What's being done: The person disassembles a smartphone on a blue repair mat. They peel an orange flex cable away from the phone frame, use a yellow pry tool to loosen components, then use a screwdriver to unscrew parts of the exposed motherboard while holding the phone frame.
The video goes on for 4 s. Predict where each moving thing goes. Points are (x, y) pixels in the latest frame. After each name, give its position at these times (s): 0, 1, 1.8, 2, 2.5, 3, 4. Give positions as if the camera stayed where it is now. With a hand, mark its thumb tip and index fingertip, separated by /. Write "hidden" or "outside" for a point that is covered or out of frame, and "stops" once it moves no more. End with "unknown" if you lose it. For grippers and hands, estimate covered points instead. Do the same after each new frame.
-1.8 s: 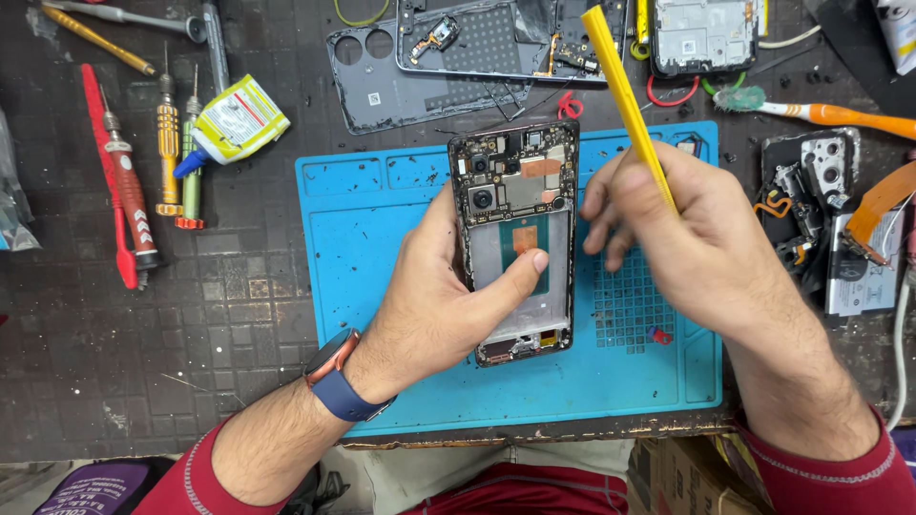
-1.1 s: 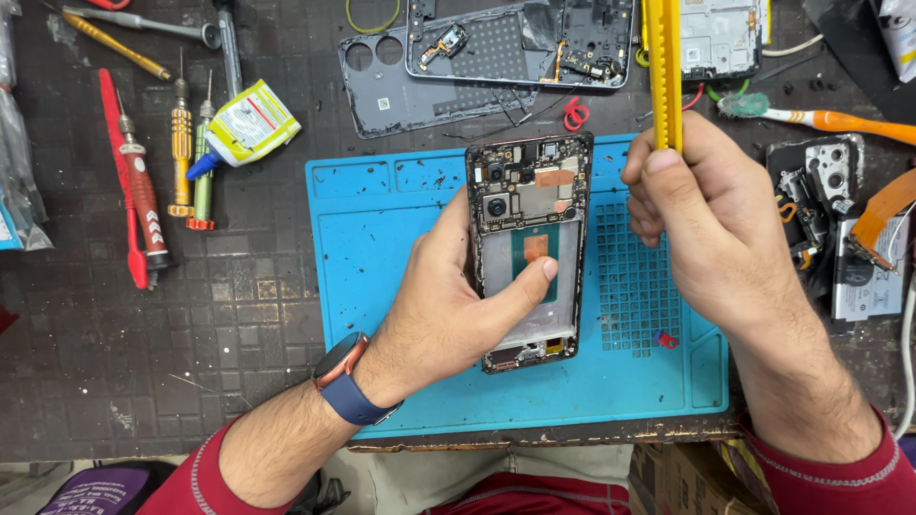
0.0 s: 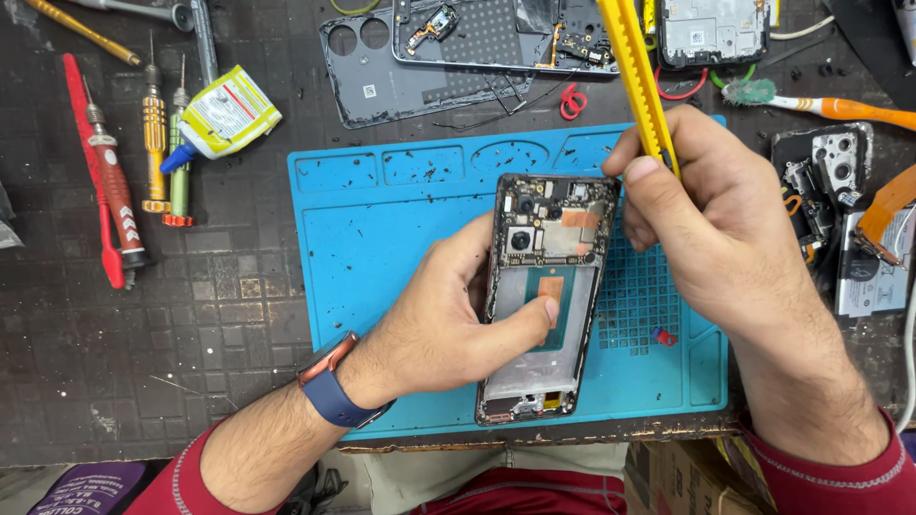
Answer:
opened smartphone frame with motherboard: (542, 296) (525, 311) (520, 329) (518, 325) (516, 292) (515, 293) (517, 303)
yellow utility knife: (637, 79) (647, 90) (634, 104) (638, 94) (655, 85) (741, 87) (666, 126)
left hand: (551, 306)/(568, 230) (530, 307)/(571, 249) (504, 337)/(563, 260) (496, 339)/(563, 247) (493, 304)/(555, 210) (499, 297)/(560, 214) (494, 317)/(563, 238)
right hand: (631, 163)/(612, 170) (638, 169)/(620, 180) (624, 187)/(615, 189) (629, 181)/(616, 188) (651, 154)/(633, 185) (727, 117)/(688, 129) (652, 172)/(630, 180)

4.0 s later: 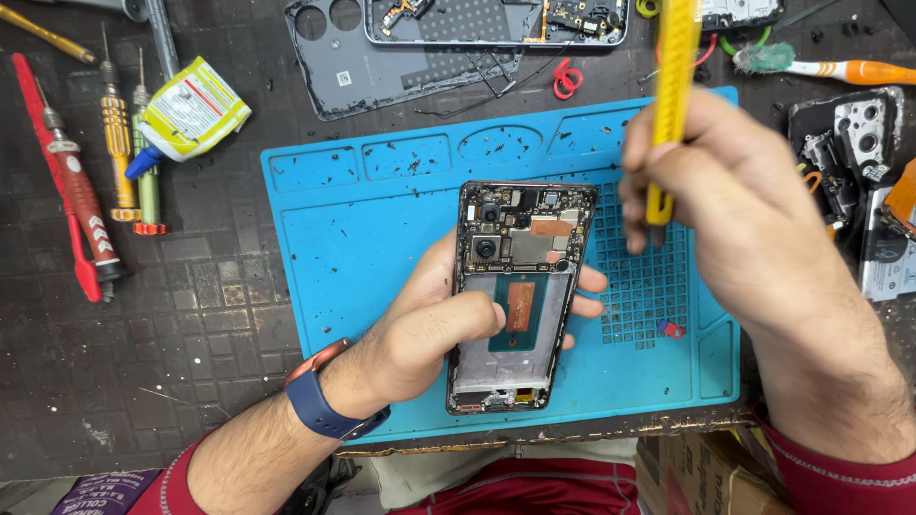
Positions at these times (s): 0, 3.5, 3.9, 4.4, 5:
opened smartphone frame with motherboard: (515, 296) (481, 271) stops
yellow utility knife: (671, 100) (483, 175) stops
red metal precision screwdriver: hidden hidden (756, 223) (692, 245) (676, 250)
left hand: (491, 313)/(563, 225) (515, 321)/(528, 191) (514, 326)/(502, 202) stops
right hand: (657, 151)/(633, 161) (880, 123)/(906, 105) (687, 226)/(711, 194) (654, 247)/(673, 221) (636, 258)/(663, 229)

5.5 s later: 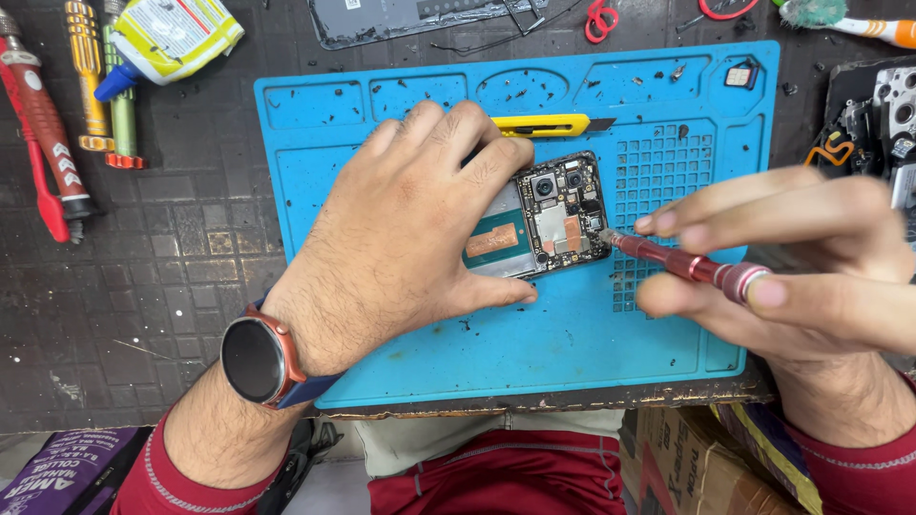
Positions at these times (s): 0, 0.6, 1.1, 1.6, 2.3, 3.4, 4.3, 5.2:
yellow utility knife: (499, 127) (499, 127) (499, 127) (504, 127) outside (251, 65) stops
red metal precision screwdriver: (681, 263) (668, 263) (648, 263) (618, 248) (650, 238) (671, 238) (673, 235) (673, 245)
left hand: (516, 299)/(521, 159) (514, 302)/(519, 158) (512, 302)/(512, 170) (487, 174)/(467, 109) (271, 2)/outside (531, 162)/(468, 120) (435, 172)/(473, 140) (478, 178)/(494, 168)
right hand: (637, 284)/(705, 265) (663, 280)/(708, 264) (643, 296)/(702, 272) (604, 268)/(644, 253) (665, 247)/(708, 228) (684, 234)/(741, 226) (693, 242)/(752, 222) (662, 253)/(744, 224)

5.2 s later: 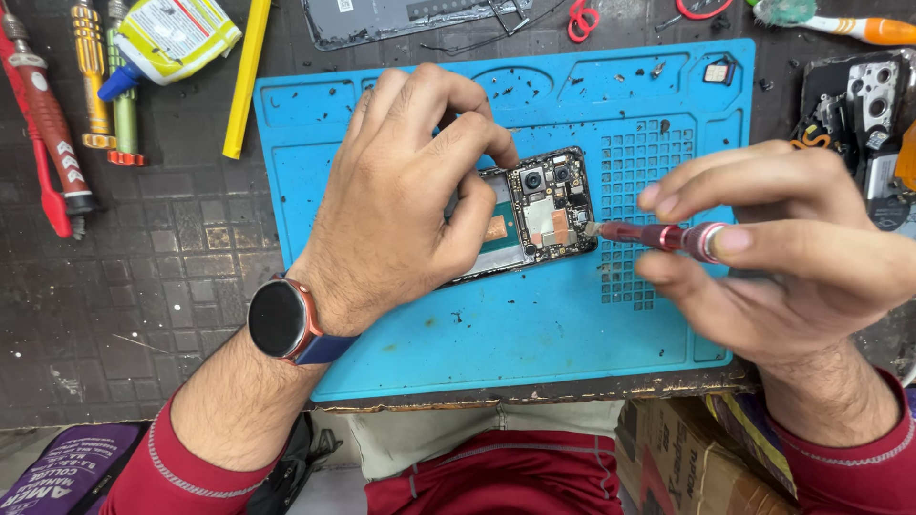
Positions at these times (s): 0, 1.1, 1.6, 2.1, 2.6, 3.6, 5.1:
red metal precision screwdriver: (658, 236) (747, 192) (750, 168) (747, 164) (745, 155) (757, 155) (753, 141)
left hand: (470, 176)/(486, 166) (498, 173)/(494, 152) (423, 114)/(421, 102) (460, 146)/(453, 126) (545, 157)/(533, 137) (509, 134)/(494, 112) (506, 128)/(509, 96)
right hand: (648, 245)/(724, 213) (795, 207)/(775, 193) (794, 182)/(781, 177) (790, 174)/(780, 167) (806, 179)/(792, 150) (803, 206)/(796, 167) (799, 233)/(794, 175)

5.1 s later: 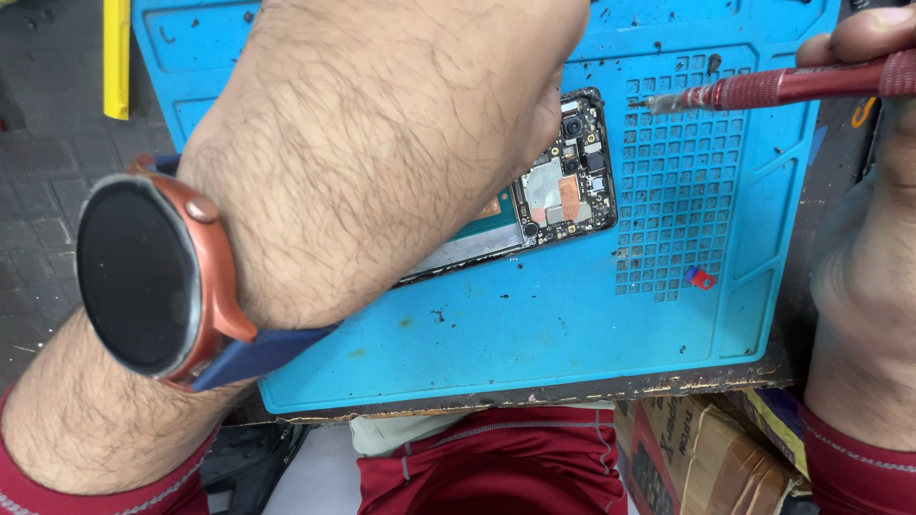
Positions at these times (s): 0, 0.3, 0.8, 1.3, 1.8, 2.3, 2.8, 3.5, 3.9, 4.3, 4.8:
opened smartphone frame with motherboard: (467, 193) (467, 193) (467, 193) (461, 248) (461, 262) (459, 257) (461, 221) stops
red metal precision screwdriver: (816, 83) (815, 83) (858, 192) (672, 185) (675, 190) (668, 188) (655, 173) (872, 116) (837, 103) (856, 68) (867, 43)
left hand: (498, 69)/(503, 24) (495, 71)/(494, 38) (509, 70)/(486, 75) (529, 160)/(518, 137) (521, 169)/(518, 152) (520, 65)/(523, 35) (397, 31)/(403, 64) (360, 84)/(383, 61) (340, 110)/(370, 84) (344, 97)/(368, 80) (377, 95)/(401, 45)
right hand: (869, 206)/(860, 128) (861, 213)/(853, 131) (816, 243)/(807, 145) (588, 282)/(596, 124) (598, 276)/(601, 139) (596, 274)/(596, 136) (574, 262)/(609, 129) (911, 104)/(858, 52) (830, 79)/(807, 57) (778, 64)/(808, 17) (828, 25)/(829, 20)

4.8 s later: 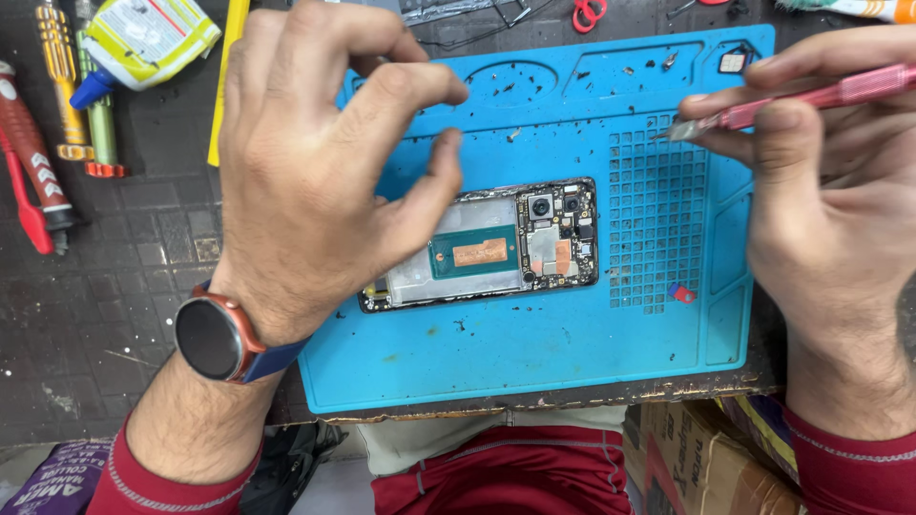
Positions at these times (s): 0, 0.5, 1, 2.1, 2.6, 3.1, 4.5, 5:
red metal precision screwdriver: (801, 103) (839, 108) (833, 125) (863, 100) (865, 93) (845, 99) (766, 119) (787, 98)
left hand: (408, 145)/(431, 109) (688, 191)/(678, 142) (704, 181)/(708, 149) (589, 54)/(576, 41) (614, 134)/(597, 54) (613, 58)/(610, 33) (503, 321)/(473, 247) (476, 302)/(486, 187)
right hand: (768, 90)/(773, 85) (907, 132)/(847, 114) (898, 158)/(838, 143) outside/(860, 111) outside/(869, 106) outside/(848, 118) (729, 125)/(736, 126) (763, 121)/(751, 118)

